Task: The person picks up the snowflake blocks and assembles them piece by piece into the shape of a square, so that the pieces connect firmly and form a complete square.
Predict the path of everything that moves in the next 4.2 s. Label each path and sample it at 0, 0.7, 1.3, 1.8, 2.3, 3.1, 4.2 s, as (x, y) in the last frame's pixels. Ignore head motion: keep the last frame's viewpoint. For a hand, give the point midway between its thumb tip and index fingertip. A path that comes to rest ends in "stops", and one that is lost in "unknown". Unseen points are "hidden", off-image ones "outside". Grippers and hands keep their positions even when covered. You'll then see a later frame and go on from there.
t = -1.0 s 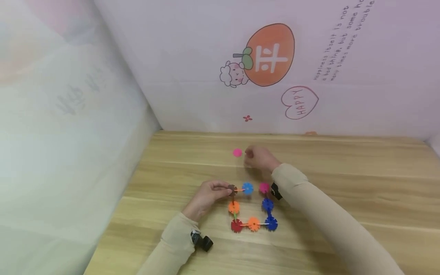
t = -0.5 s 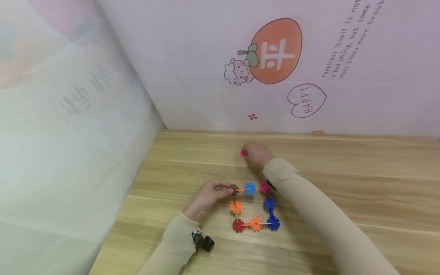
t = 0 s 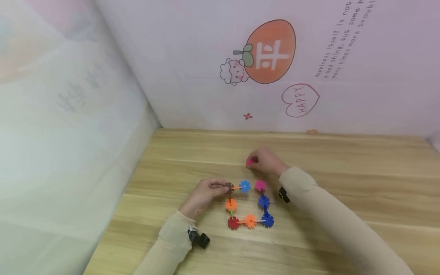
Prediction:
pink snowflake block: (250, 163) (260, 186) (260, 188) (258, 186) (260, 190) (260, 190) (265, 187)
multicolored square frame of snowflake blocks: (247, 205) (252, 205) (253, 208) (254, 209) (253, 208) (253, 208) (257, 205)
left hand: (233, 188) (237, 189) (238, 190) (239, 192) (239, 190) (239, 190) (244, 187)
right hand: (253, 166) (263, 188) (261, 192) (262, 189) (273, 186) (272, 191) (277, 188)

